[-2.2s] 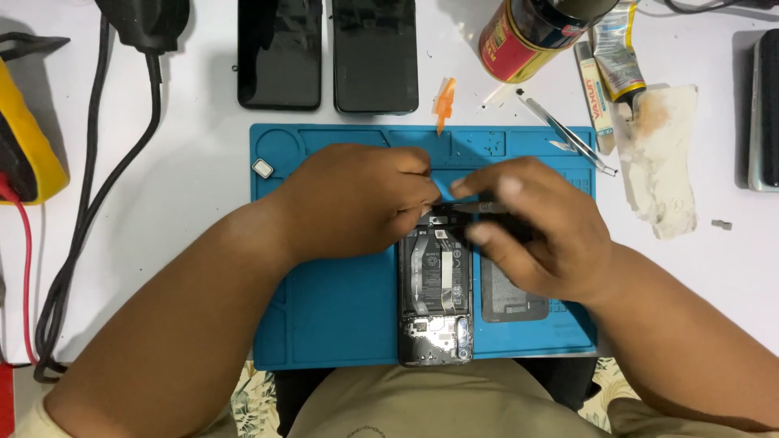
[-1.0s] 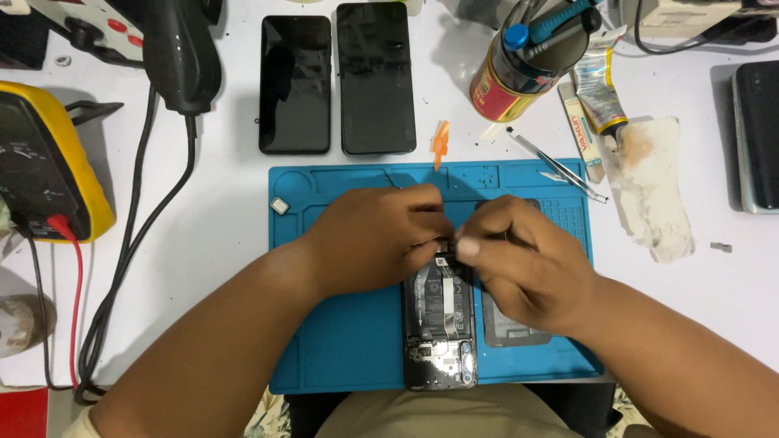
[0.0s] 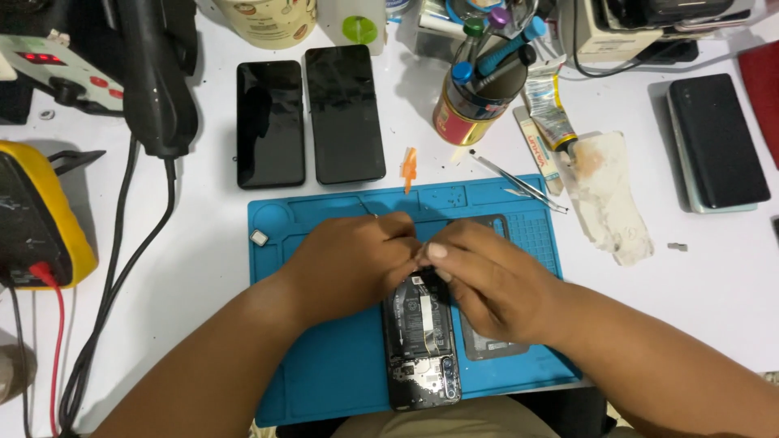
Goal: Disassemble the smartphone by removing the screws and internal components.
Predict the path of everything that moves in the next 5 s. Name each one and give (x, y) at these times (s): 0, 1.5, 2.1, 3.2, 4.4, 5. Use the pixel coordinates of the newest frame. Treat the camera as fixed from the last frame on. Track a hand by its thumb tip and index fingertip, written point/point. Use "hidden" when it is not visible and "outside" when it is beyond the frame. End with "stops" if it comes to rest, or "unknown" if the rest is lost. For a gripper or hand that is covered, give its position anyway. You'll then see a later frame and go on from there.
silver precision screwdriver with red cap: hidden (452, 236) (488, 189) (480, 232) hidden hidden
left hand: (421, 258)/(407, 261) (413, 231)/(410, 240) (409, 220)/(409, 238) (404, 254)/(403, 262) stops
right hand: (454, 270)/(434, 253) (446, 248)/(438, 219) (482, 194)/(486, 187) (468, 251)/(485, 190) (440, 261)/(458, 242) (450, 264)/(446, 244)

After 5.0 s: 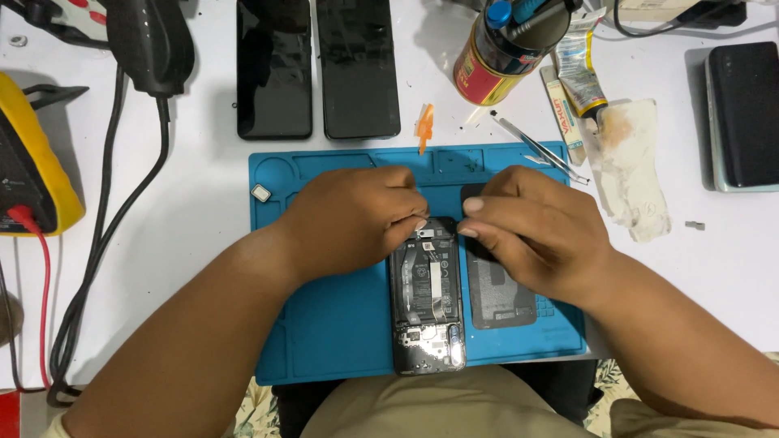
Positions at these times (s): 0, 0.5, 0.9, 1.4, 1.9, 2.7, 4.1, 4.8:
silver precision screwdriver with red cap: hidden hidden hidden hidden hidden hidden (453, 241) (470, 187)
right hand: (469, 227)/(469, 205) (476, 229)/(468, 213) (492, 231)/(472, 206) (472, 254)/(470, 211) (490, 230)/(475, 203) (470, 254)/(475, 220) (462, 228)/(462, 223) (481, 190)/(483, 180)

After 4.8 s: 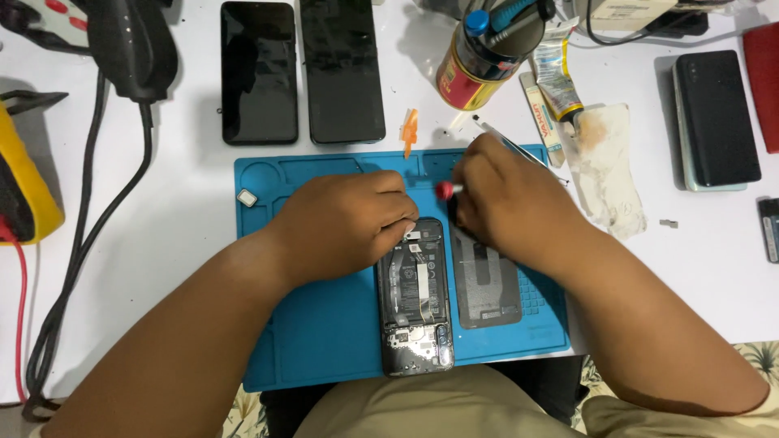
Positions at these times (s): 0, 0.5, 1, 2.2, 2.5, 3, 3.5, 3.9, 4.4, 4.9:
silver precision screwdriver with red cap: (454, 190) (458, 164) (522, 196) hidden hidden hidden hidden hidden hidden hidden
right hand: (464, 192)/(466, 183) (475, 160)/(470, 154) (530, 210)/(478, 186) (440, 246)/(450, 223) (469, 243)/(436, 230) (451, 267)/(446, 236) (469, 246)/(447, 219) (472, 251)/(443, 221) (462, 261)/(449, 225) (471, 244)/(443, 243)

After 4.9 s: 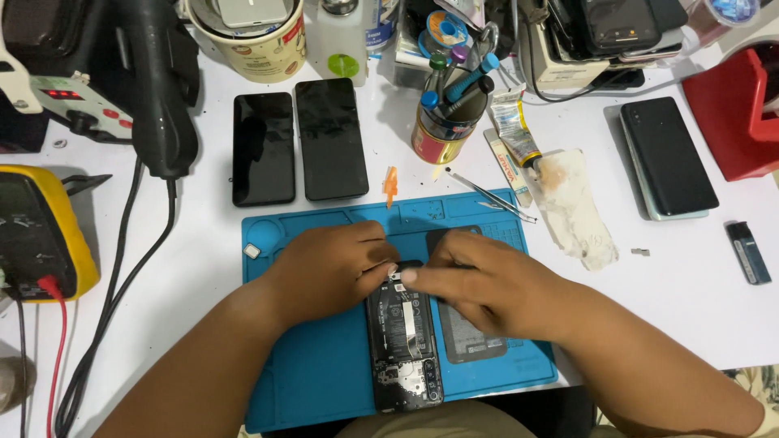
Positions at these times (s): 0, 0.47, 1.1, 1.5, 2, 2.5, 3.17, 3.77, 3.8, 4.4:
silver precision screwdriver with red cap: hidden hidden (457, 242) (458, 237) (497, 188) (458, 221) (411, 266) (411, 269) (411, 269) hidden
left hand: (389, 269)/(391, 270) (404, 275)/(404, 270) (415, 280)/(416, 278) (424, 277)/(419, 269) (407, 218)/(404, 216) (381, 244)/(385, 246) (371, 269)/(372, 274) (370, 269)/(374, 272) stops
right hand: (444, 280)/(410, 279) (436, 294)/(410, 264) (460, 258)/(461, 188) (459, 255)/(470, 181) (492, 194)/(554, 123) (451, 231)/(486, 171) (414, 275)/(417, 229) (413, 277)/(414, 232) (414, 277)/(415, 232) (390, 286)/(368, 270)

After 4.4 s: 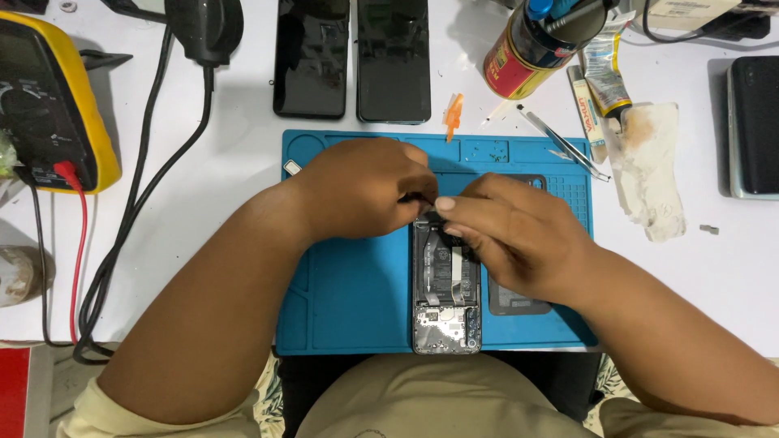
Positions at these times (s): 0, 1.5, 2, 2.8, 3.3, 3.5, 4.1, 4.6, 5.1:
silver precision screwdriver with red cap: hidden hidden (494, 215) (498, 222) (500, 226) (503, 217) (511, 191) (569, 147) (563, 146)
left hand: (416, 204)/(423, 212) (425, 199)/(420, 206) (424, 203)/(423, 204) (431, 223)/(423, 221) (431, 229)/(420, 219) (432, 226)/(418, 211) (450, 209)/(429, 213) (426, 191)/(422, 225) (451, 204)/(442, 205)
right hand: (459, 227)/(443, 204) (469, 236)/(460, 207) (482, 221)/(478, 184) (475, 229)/(459, 199) (485, 225)/(457, 222) (488, 230)/(469, 201) (501, 204)/(565, 125) (565, 150)/(674, 73) (551, 157)/(599, 88)

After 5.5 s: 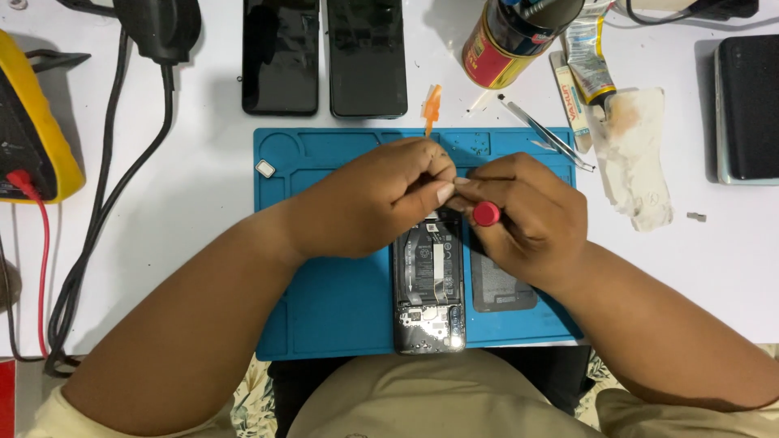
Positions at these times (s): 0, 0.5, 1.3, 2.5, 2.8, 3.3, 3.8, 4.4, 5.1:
silver precision screwdriver with red cap: (482, 211) (495, 142) (465, 184) hidden hidden (461, 212) hidden hidden (493, 164)
left hand: (446, 187)/(433, 202) (402, 144)/(398, 158) (400, 202)/(395, 209) (396, 199)/(386, 214) (398, 200)/(398, 209) (398, 200)/(391, 213) (412, 217)/(413, 210) (406, 206)/(401, 198) (403, 207)/(407, 202)
right hand: (463, 200)/(464, 189) (492, 144)/(486, 140) (456, 192)/(478, 135) (430, 203)/(426, 176) (429, 215)/(434, 186) (454, 213)/(441, 177) (422, 226)/(430, 219) (442, 219)/(437, 192) (496, 174)/(550, 89)

